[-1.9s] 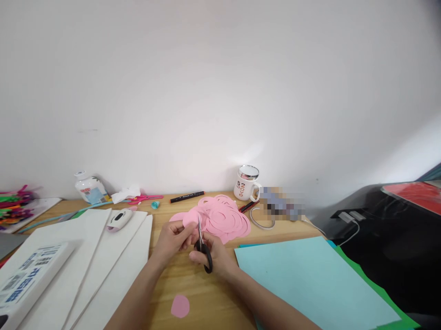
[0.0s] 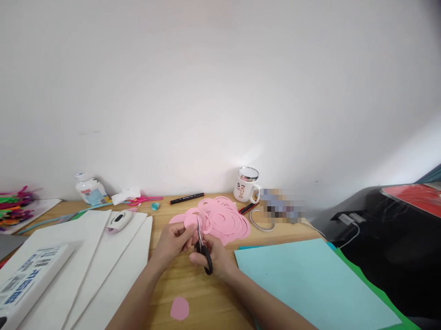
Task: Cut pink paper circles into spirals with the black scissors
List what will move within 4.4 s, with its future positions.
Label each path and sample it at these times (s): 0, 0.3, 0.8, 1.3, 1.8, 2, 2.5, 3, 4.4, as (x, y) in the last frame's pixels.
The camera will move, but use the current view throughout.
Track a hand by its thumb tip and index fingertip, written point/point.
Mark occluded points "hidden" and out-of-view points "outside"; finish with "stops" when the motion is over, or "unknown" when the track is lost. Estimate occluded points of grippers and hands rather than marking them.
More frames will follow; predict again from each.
left hand: (198, 224)/(188, 245) (199, 225)/(189, 244) (196, 224)/(185, 243) (188, 217)/(184, 233) (198, 225)/(187, 245) (199, 226)/(187, 245) (195, 223)/(184, 241) (185, 216)/(183, 230) (190, 220)/(182, 236)
right hand: (186, 261)/(195, 249) (188, 260)/(194, 246) (188, 256)/(195, 247) (188, 253)/(195, 247) (187, 259)/(192, 248) (187, 257)/(192, 247) stops

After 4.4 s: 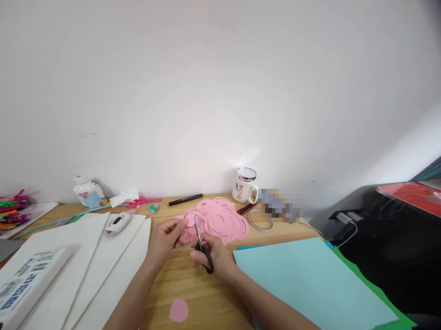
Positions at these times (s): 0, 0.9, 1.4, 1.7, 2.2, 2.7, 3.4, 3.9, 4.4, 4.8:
black scissors: (201, 246) (205, 241) (219, 229) (215, 231) (209, 229) (210, 227) (223, 224) (221, 226) (231, 221) (228, 222)
pink paper spiral: (190, 225) (194, 228) (197, 231) (200, 232) (206, 224) (204, 218) (205, 219) (211, 221) (217, 217) (212, 215)
pink paper circle: (178, 218) (178, 218) (178, 218) (178, 218) (178, 218) (178, 218) (178, 218) (178, 218) (186, 226) (186, 227)
left hand: (188, 222)/(181, 237) (192, 226)/(181, 244) (185, 225)/(182, 221) (189, 228)/(193, 224) (192, 223)/(189, 207) (193, 229)/(194, 210) (195, 233)/(197, 230) (204, 238)/(206, 238) (186, 237)/(184, 224) (183, 242)/(185, 227)
right hand: (186, 256)/(194, 250) (190, 245)/(198, 243) (208, 228)/(216, 220) (205, 229)/(211, 222) (200, 230)/(206, 224) (198, 230)/(206, 224) (211, 220)/(218, 219) (204, 228)/(214, 218) (220, 218)/(228, 211) (214, 221)/(219, 214)

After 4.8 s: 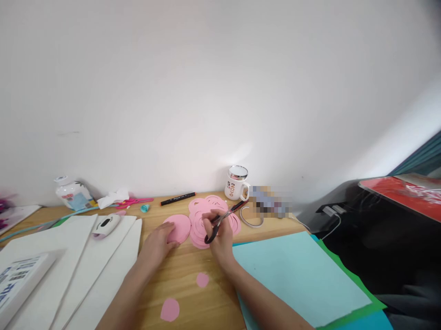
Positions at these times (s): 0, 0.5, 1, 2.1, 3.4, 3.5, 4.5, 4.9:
black scissors: (220, 221) (212, 225) (210, 226) (209, 227) (199, 243) (199, 243) (199, 246) (199, 247)
pink paper circle: (178, 228) (178, 229) (178, 226) (186, 222) (181, 215) (181, 215) (179, 218) (182, 220)
left hand: (175, 243)/(178, 227) (167, 245)/(177, 236) (172, 234)/(172, 244) (192, 228)/(183, 242) (188, 227)/(187, 238) (188, 227)/(186, 239) (189, 228)/(186, 244) (192, 232)/(185, 247)
right hand: (206, 221)/(211, 214) (202, 222)/(207, 216) (199, 224)/(203, 220) (195, 229)/(201, 220) (184, 256)/(190, 239) (183, 255)/(191, 239) unknown

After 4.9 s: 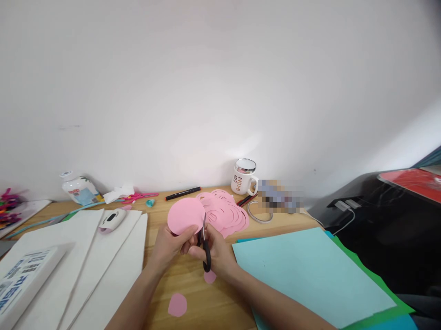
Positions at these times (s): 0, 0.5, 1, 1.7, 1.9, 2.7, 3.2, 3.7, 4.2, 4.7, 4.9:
right hand: (188, 254)/(197, 241) (188, 249)/(197, 242) (186, 250)/(197, 244) (186, 251)/(198, 241) (186, 248)/(198, 241) (186, 250)/(198, 242) (187, 248)/(199, 240) (189, 247)/(199, 242) (187, 249)/(197, 244) (192, 248)/(203, 242) (194, 247)/(202, 241)

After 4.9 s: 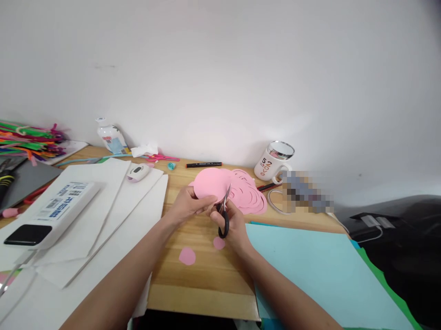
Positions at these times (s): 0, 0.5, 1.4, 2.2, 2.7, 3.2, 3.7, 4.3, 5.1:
left hand: (217, 199)/(207, 207) (216, 196)/(201, 205) (215, 198)/(201, 209) (215, 193)/(204, 204) (217, 199)/(204, 208) (216, 198)/(198, 209) (215, 192)/(203, 201) (216, 198)/(207, 208) (215, 194)/(203, 203)
right hand: (210, 212)/(217, 209) (212, 212)/(215, 207) (207, 215)/(214, 207) (208, 215)/(212, 211) (209, 213)/(220, 198) stops

